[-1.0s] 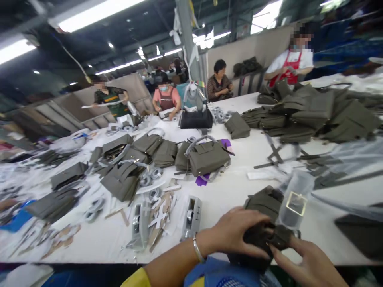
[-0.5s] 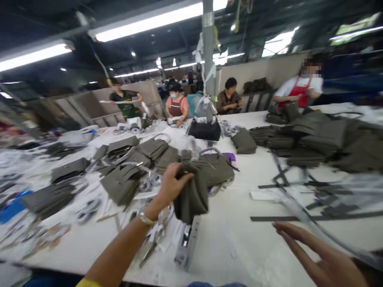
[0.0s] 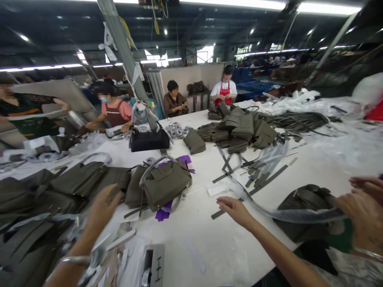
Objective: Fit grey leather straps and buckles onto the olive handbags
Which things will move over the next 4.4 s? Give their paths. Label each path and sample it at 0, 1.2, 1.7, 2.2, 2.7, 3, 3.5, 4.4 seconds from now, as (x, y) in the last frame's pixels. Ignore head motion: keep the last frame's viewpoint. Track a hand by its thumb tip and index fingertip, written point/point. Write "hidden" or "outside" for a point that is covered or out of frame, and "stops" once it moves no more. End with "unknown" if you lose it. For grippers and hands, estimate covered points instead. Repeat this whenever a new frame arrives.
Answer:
olive handbag: (194, 142) hidden (187, 188) (229, 262) (224, 256) (222, 261) (226, 256) (226, 237)
left hand: (119, 195)/(117, 188) (178, 194)/(174, 185) (194, 199)/(173, 175) (221, 263)/(215, 242) (223, 261)/(214, 228) (211, 237)/(207, 222) (230, 276)/(228, 241) (211, 217)/(211, 222)

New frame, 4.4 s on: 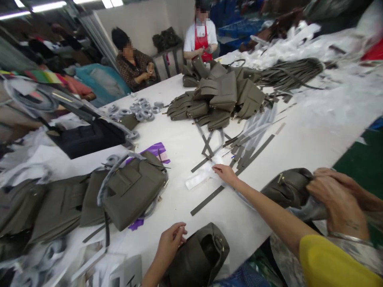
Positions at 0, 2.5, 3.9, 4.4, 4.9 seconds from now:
olive handbag: (197, 257) (211, 237) hidden hidden (177, 239)
grey leather strap in plastic sleeve: hidden (202, 194) (221, 242) (221, 247) (224, 260)
left hand: (184, 225)/(186, 225) (200, 237)/(200, 228) unknown
right hand: (214, 169)/(211, 168) (200, 191)/(201, 198) (224, 254)/(220, 255) (227, 264)/(223, 268) (230, 278)/(226, 278)

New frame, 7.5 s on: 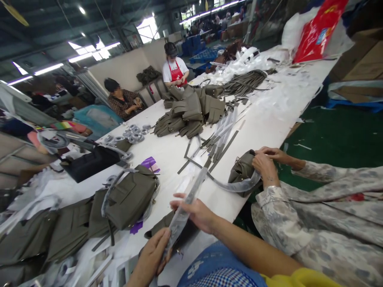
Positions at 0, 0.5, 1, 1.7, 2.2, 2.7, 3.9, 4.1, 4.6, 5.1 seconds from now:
grey leather strap in plastic sleeve: (178, 223) (160, 251) (135, 242) (121, 256) (123, 252) (103, 247) (128, 245) stops
left hand: (173, 229)/(174, 240) (150, 262)/(144, 283) unknown
right hand: (184, 199)/(177, 196) (214, 170)/(204, 171) (204, 184)/(200, 184) (209, 197)/(203, 187) (207, 201)/(199, 188) (195, 202)/(191, 191) (190, 198)/(188, 196) (191, 198)/(188, 195) (191, 199)/(190, 197) (193, 192)/(194, 201)

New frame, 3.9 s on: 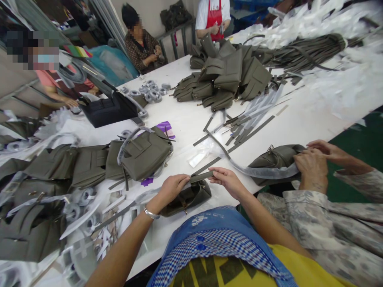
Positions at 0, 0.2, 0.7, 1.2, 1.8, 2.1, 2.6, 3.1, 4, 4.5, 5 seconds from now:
olive handbag: (187, 197) (187, 197) (187, 197) (187, 197) (187, 197) (187, 197) (187, 197) (188, 200) (191, 202) (193, 200) (195, 202)
grey leather strap in plastic sleeve: (147, 197) (146, 197) (147, 197) (147, 199) (148, 198) (149, 196) (150, 193) (150, 195) (159, 194) (162, 191) (165, 189)
left hand: (190, 179)/(192, 180) (189, 178)/(191, 181) (193, 180)/(195, 176) (195, 182)/(193, 193) (195, 180)/(195, 181) (198, 179)/(196, 184) (193, 181)/(193, 187) (196, 182)/(193, 189) (201, 184)/(199, 186) (203, 190)/(202, 181) (208, 199)/(208, 191)
right hand: (213, 172)/(209, 169) (215, 172)/(209, 169) (215, 174)/(212, 171) (217, 168)/(215, 176) (219, 169)/(213, 172) (207, 175)/(205, 172) (201, 186)/(199, 179) (200, 190)/(198, 181) (202, 188)/(199, 184) (204, 188)/(201, 184) (207, 194)/(205, 193)

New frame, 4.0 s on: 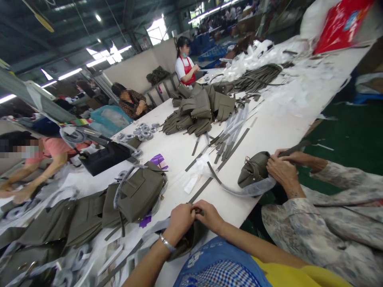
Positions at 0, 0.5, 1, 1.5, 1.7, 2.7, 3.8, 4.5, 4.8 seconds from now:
olive handbag: (189, 234) (191, 231) (193, 232) (194, 231) (194, 231) (193, 231) (192, 229) (191, 230) (179, 237)
grey leather strap in plastic sleeve: (153, 231) (155, 227) (158, 224) (159, 224) (159, 225) (161, 222) (160, 219) (159, 214) (153, 224)
left hand: (193, 210)/(193, 212) (196, 216)/(195, 206) (203, 225)/(202, 216) (200, 226)/(197, 217) (199, 225)/(197, 217) (197, 225)/(195, 221) (196, 226)/(193, 220) (196, 227)/(194, 222) (174, 219)/(175, 210)
right hand: (196, 215)/(192, 210) (199, 213)/(195, 210) (202, 220)/(200, 219) (221, 214)/(220, 214) (220, 212)/(217, 209) (201, 223)/(201, 223) unknown

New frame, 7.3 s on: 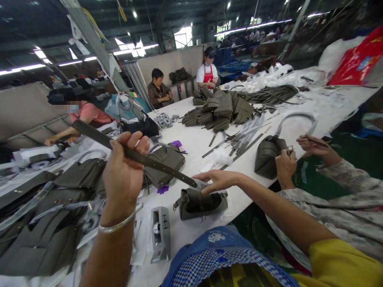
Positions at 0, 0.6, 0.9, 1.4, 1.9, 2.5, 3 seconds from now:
grey leather strap in plastic sleeve: (177, 175) (223, 164) (237, 175) (250, 185) (240, 191) (241, 186) (222, 183)
left hand: (113, 139)/(129, 135) (179, 200)/(176, 188) (175, 207)/(175, 201) (184, 194)/(184, 187) (196, 197)/(197, 192) (200, 196)/(202, 193) (208, 194)/(210, 191)
right hand: (203, 194)/(193, 182) (242, 99)/(231, 109) unknown

